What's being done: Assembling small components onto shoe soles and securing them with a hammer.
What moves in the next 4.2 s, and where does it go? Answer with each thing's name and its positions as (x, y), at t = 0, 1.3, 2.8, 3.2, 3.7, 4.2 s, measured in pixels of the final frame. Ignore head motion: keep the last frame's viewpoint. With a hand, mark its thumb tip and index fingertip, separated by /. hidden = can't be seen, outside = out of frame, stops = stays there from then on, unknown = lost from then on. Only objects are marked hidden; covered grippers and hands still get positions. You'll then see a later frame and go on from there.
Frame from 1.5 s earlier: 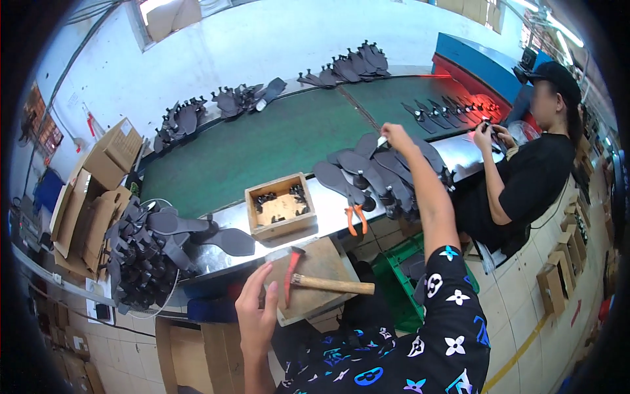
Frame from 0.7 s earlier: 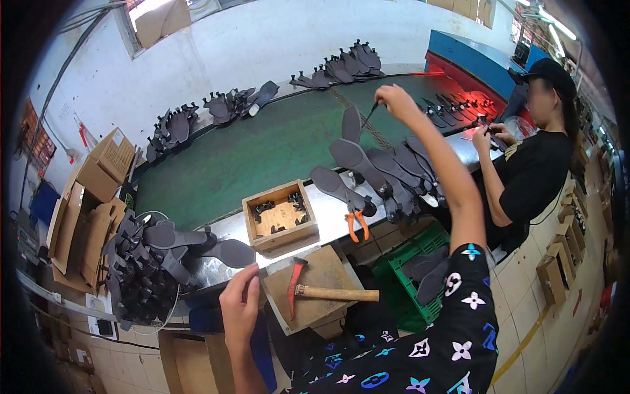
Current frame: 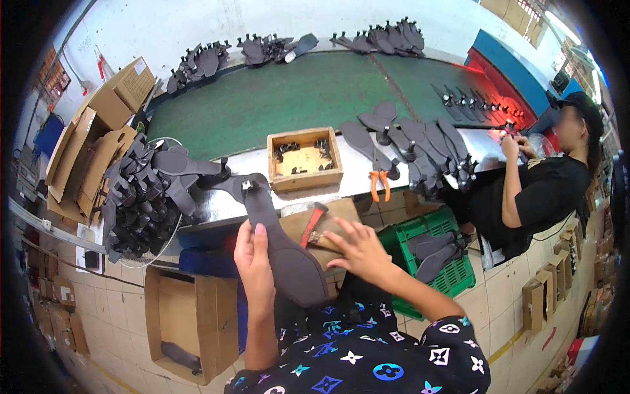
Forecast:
red-headed hammer with wooden handle: (325, 239) (389, 193) (348, 201) (408, 230) (350, 222) (318, 254)
black heeled shoe sole: (281, 246) (331, 254) (331, 260) (332, 261) (335, 261) (335, 326)
small black heel tip: hidden (343, 217) (318, 216) (316, 215) (329, 245) (346, 288)
left hand: (263, 225)/(267, 215) (331, 219)/(332, 210) (316, 223)/(316, 210) (321, 227)/(304, 192) (320, 230)/(316, 210) (347, 303)/(342, 315)
right hand: (333, 257)/(340, 222) (358, 223)/(353, 208) (349, 229)/(346, 211) (374, 257)/(372, 226) (358, 248)/(357, 223) (346, 271)/(334, 256)

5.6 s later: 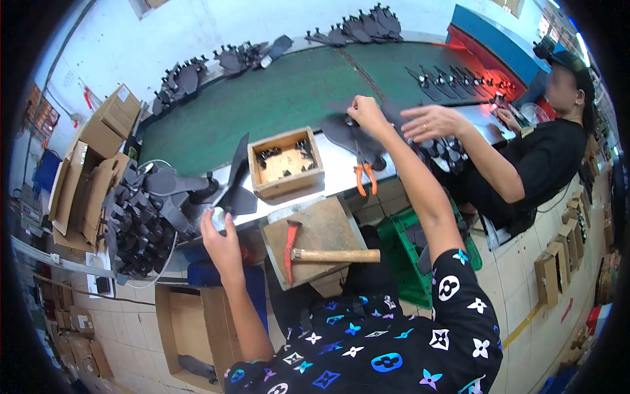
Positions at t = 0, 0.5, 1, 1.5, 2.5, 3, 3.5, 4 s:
red-headed hammer with wooden handle: (315, 255) (315, 255) (397, 254) (416, 240) (344, 200) (307, 193) (302, 201) (324, 220)
black heeled shoe sole: (349, 108) (248, 177) (311, 251) (309, 256) (316, 257) (322, 260) stops
left hand: (227, 216)/(212, 210) (260, 202)/(250, 189) (297, 238)/(285, 228) (293, 154)/(293, 149) (309, 221)/(298, 206) (308, 217)/(302, 206) stops
right hand: (351, 105)/(357, 104) (286, 212)/(273, 184) (399, 272)/(405, 268) (395, 249)/(393, 244) (322, 228)/(319, 220) (308, 211)/(307, 202) (310, 215)/(307, 202) (336, 244)/(335, 223)

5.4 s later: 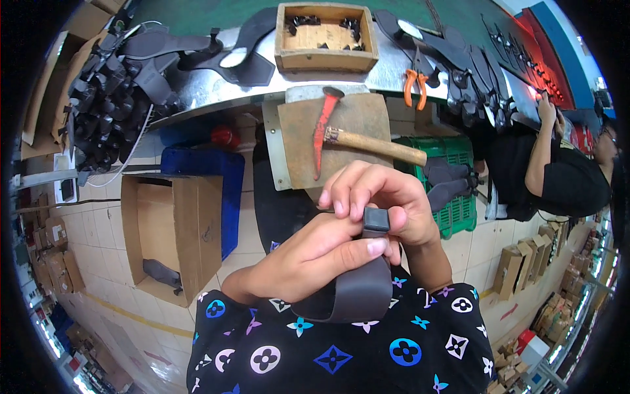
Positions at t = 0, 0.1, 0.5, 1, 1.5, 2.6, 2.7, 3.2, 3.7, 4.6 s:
red-headed hammer with wooden handle: (354, 141) (354, 141) (354, 141) (354, 141) (354, 141) (398, 164) (429, 188) (455, 189) (491, 127) (440, 96)
black heeled shoe sole: (359, 281) (361, 289) (358, 290) (339, 229) (290, 49) hidden hidden hidden hidden hidden
black heeled shoe sole: (435, 42) (435, 42) (435, 42) (435, 42) (435, 42) (327, 97) (322, 145) (337, 150) (337, 150) (330, 150)
small black heel tip: hidden hidden hidden hidden hidden hidden hidden hidden (397, 58) (383, 89)
left hand: (378, 241)/(388, 255) (380, 246)/(391, 263) (379, 251)/(388, 257) (359, 171)/(357, 178) (252, 9)/(259, 14) outside (350, 46)/(335, 69) (338, 26)/(332, 25) (382, 61)/(387, 48) (351, 100)/(341, 82)
right hand: (408, 214)/(350, 211) (412, 218)/(353, 223) (411, 222)/(353, 225) (356, 167)/(332, 152) (457, 79)/(451, 60) (393, 178)/(411, 159) (416, 195)/(426, 194) (427, 176)/(422, 174) (441, 123)/(430, 107) (389, 104)/(389, 89)

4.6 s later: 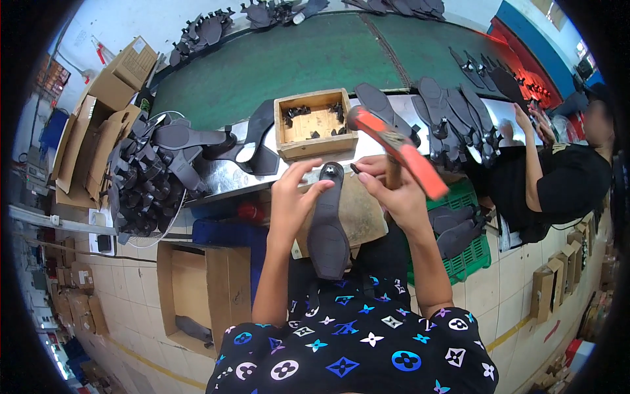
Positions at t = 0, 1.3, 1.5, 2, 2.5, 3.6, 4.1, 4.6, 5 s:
red-headed hammer with wooden handle: (395, 165) (376, 190) (358, 200) (438, 222) (347, 205) (369, 221) (369, 221) (348, 214) (429, 218)
black heeled shoe sole: (328, 223) (349, 234) (352, 236) (350, 232) (365, 298) (349, 246) (433, 118) hidden hidden
black heeled shoe sole: hidden hidden hidden hidden hidden hidden hidden (273, 221) (330, 240)
small black heel tip: (355, 168) (334, 183) (334, 183) (333, 183) (357, 248) hidden hidden hidden hidden
left hand: (335, 181)/(326, 167) (337, 192)/(336, 180) (335, 191)/(333, 179) (339, 205)/(310, 156) (356, 264)/(350, 268) (344, 241)/(350, 221) (149, 166)/(113, 163) (290, 212)/(266, 182) (327, 206)/(305, 179)
right hand: (362, 180)/(361, 167) (376, 205)/(373, 188) (370, 214)/(368, 189) (400, 239)/(397, 215) (360, 213)/(354, 190) (380, 185)/(375, 160) (430, 85)/(431, 88) (353, 225)/(375, 183) (413, 226)/(420, 226)

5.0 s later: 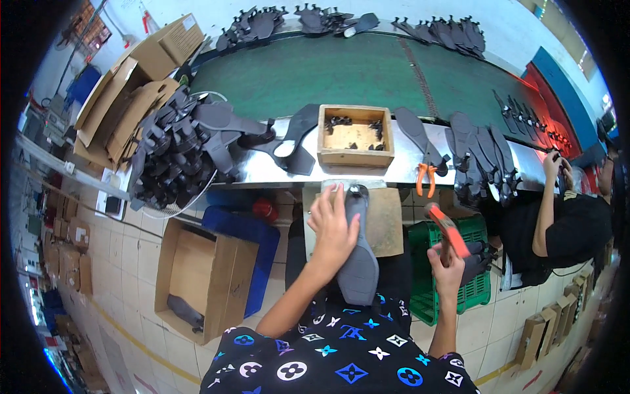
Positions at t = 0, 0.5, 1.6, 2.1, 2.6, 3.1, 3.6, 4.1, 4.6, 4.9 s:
red-headed hammer with wooden handle: (446, 244) (485, 265) (421, 198) (374, 172) (367, 194) (397, 199) (378, 220) (404, 220) (358, 240) (358, 240)
black heeled shoe sole: (357, 246) (361, 242) (361, 242) (352, 246) (362, 249) (363, 251) (363, 249) (362, 255) (363, 332) (357, 359)
small black heel tip: hidden hidden (382, 213) (359, 190) (355, 201) (359, 199) (357, 206) (355, 213) (387, 296) (394, 333)
left hand: (354, 215)/(339, 185) (340, 118)/(341, 118) (372, 224)/(365, 221) (358, 201)/(356, 187) (354, 207)/(352, 195) (357, 207)/(360, 196) (361, 217)/(339, 164) (356, 220)/(362, 205) (380, 315)/(389, 319) (379, 347)/(374, 345)
right hand: (429, 250)/(435, 251) (460, 257)/(452, 255) (386, 224)/(390, 215) (368, 192)/(369, 186) (365, 204)/(366, 193) (394, 228)/(396, 206) (392, 243)/(397, 219) (402, 241)/(407, 216) (392, 307)/(380, 282) (391, 342)/(385, 319)

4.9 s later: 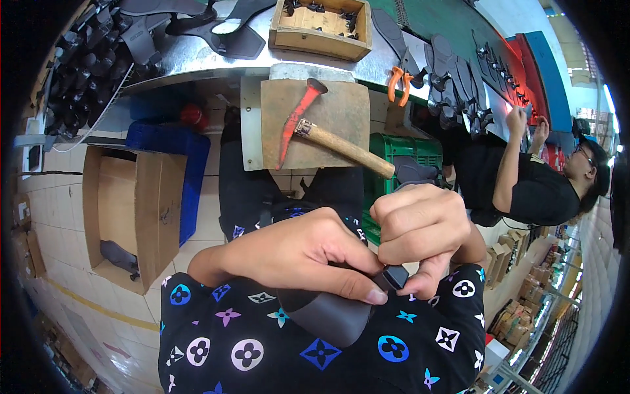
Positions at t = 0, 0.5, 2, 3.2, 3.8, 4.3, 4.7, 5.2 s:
red-headed hammer with wooden handle: (325, 139) (325, 139) (366, 166) (431, 94) (344, 70) (367, 75) (423, 127) (365, 111)
black heeled shoe sole: (340, 310) (380, 208) hidden hidden hidden hidden hidden hidden
black heeled shoe sole: hidden hidden (316, 125) (348, 141) (325, 152) stops
small black heel tip: hidden hidden hidden (382, 87) (329, 86) (330, 88) (330, 85) hidden
left hand: (376, 298)/(361, 291) (390, 163)/(403, 113) (335, 92)/(298, 53) (372, 96)/(373, 82) (323, 94)/(323, 80) (327, 98)/(326, 83) (329, 100)/(321, 54) (326, 111)/(322, 64)
right hand: (394, 292)/(381, 257) (377, 249)/(361, 185) (380, 187)/(385, 168) (389, 100)/(383, 88) (344, 89)/(344, 82) (361, 107)/(366, 93) (405, 162)/(412, 136) (388, 155)/(389, 136)

